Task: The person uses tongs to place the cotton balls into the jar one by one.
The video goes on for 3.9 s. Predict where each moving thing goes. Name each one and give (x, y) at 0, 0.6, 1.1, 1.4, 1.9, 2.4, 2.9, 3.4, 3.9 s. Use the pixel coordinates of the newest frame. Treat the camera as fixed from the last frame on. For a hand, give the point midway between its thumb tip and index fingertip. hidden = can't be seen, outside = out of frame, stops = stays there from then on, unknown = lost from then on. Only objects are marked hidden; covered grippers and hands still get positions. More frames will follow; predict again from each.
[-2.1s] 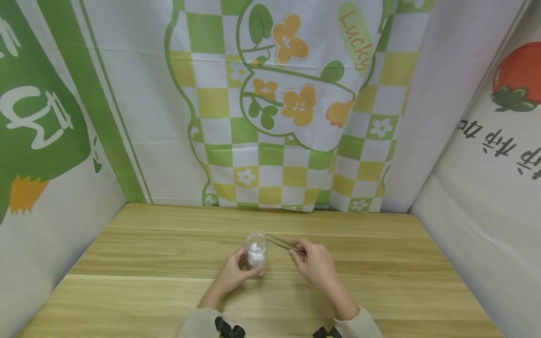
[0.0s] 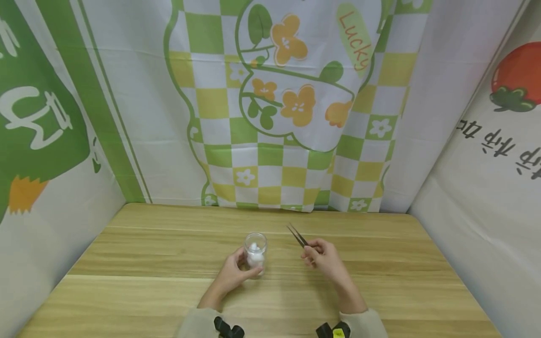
long metal tongs: (305, 246) (307, 250) (308, 258) (307, 261) (304, 266) (304, 267) (302, 270) stops
right hand: (297, 246) (299, 249) (299, 251) (298, 255) (295, 262) (294, 262) stops

